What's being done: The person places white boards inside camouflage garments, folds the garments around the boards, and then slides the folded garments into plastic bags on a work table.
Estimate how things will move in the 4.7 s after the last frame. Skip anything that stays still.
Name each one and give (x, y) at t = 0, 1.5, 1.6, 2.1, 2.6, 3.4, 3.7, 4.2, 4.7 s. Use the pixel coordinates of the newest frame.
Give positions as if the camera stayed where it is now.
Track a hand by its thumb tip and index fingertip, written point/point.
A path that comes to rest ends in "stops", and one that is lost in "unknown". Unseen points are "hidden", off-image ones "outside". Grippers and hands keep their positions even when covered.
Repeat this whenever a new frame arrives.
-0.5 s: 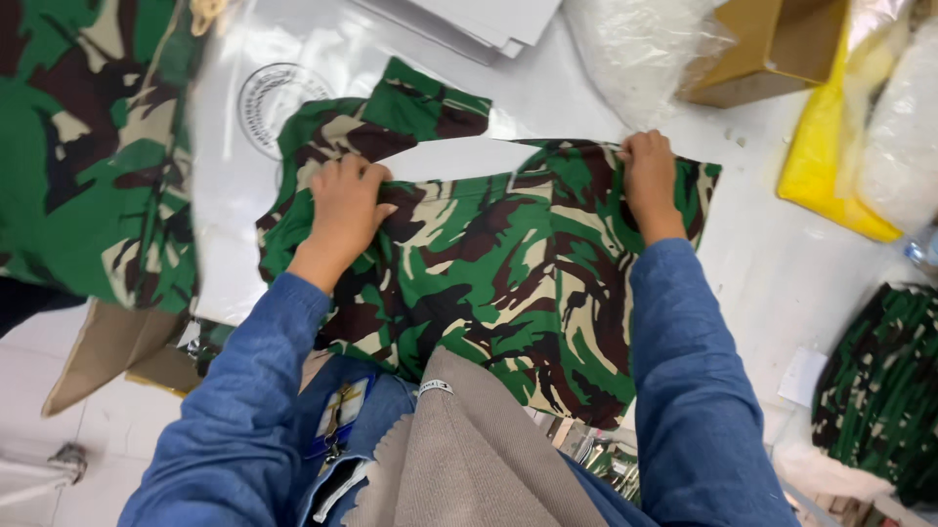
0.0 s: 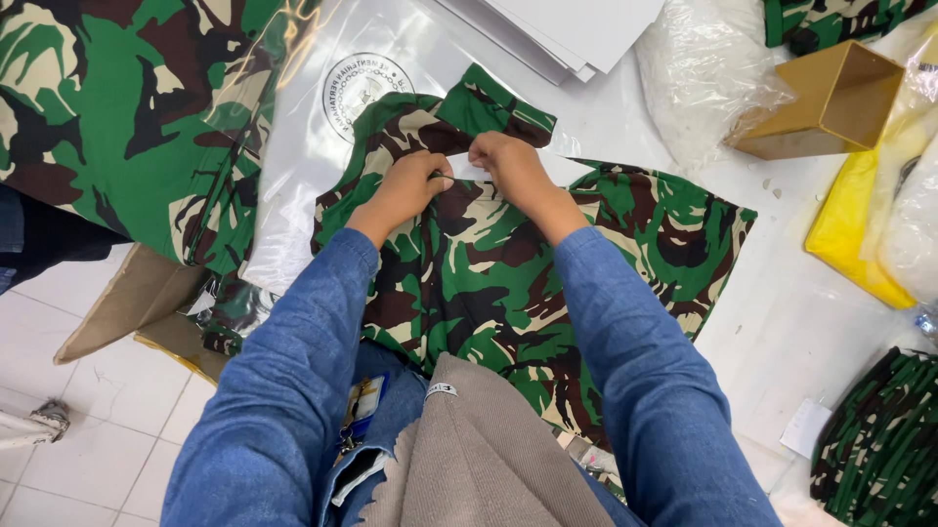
camouflage garment folded around a white board: (506, 271) (507, 275) (509, 259) (564, 263) (731, 351) (589, 377) (551, 348) (549, 356) (563, 330)
clear plastic bag with round logo: (359, 110) (359, 110) (359, 110) (407, 108) (471, 226) (449, 166) (447, 158) (450, 162) (433, 169)
left hand: (450, 182)/(448, 178) (354, 124)/(319, 88) (294, 97)/(255, 62) (258, 25)/(377, 47) (309, 98)/(319, 53) (465, 288)/(477, 250) (461, 269)/(471, 241) (451, 271)/(463, 243) (406, 293)/(397, 263)
right hand: (474, 162)/(472, 160) (538, 211)/(574, 190) (560, 238)/(600, 227) (632, 240)/(648, 219) (824, 331)/(842, 313) (589, 302)/(583, 292) (539, 284)/(537, 269) (533, 283)/(525, 271) (502, 380)/(480, 338)

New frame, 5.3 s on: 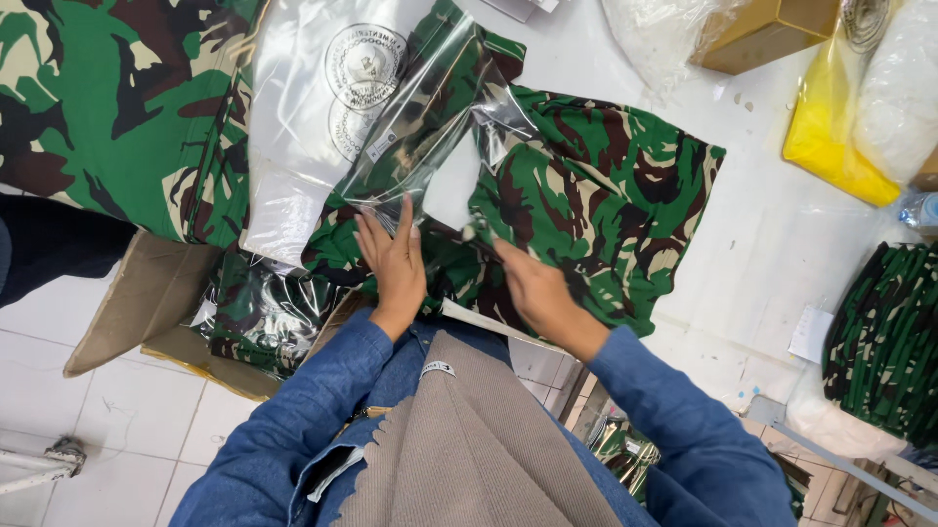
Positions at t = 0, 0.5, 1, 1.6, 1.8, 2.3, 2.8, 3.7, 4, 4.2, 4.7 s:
camouflage garment folded around a white board: (564, 227) (510, 242) (463, 221) (481, 209) (482, 197) (491, 158) (502, 149) (499, 152) (500, 148) (503, 150) (500, 164)
clear plastic bag with round logo: (388, 102) (355, 109) (466, 124) (489, 133) (484, 166) (491, 158) (498, 156) (499, 163) (498, 158) (499, 156) (498, 174)
left hand: (414, 228)/(395, 197) (414, 238)/(378, 236) (388, 124)/(382, 112) (408, 183)/(410, 174) (403, 235)/(399, 216) (404, 240)/(407, 249) (410, 254)/(404, 252) (407, 270)/(390, 245) (391, 269)/(376, 237) (403, 262)/(401, 238) (413, 256)/(417, 247)
right hand: (505, 270)/(492, 248) (503, 135)/(510, 118) (543, 169)/(543, 159) (572, 217)/(565, 213) (564, 271)/(555, 268) (547, 261)/(546, 259) (418, 256)/(416, 244) (462, 294)/(462, 287) (393, 265)/(396, 252) (395, 269)/(406, 263) (548, 365)/(554, 344)

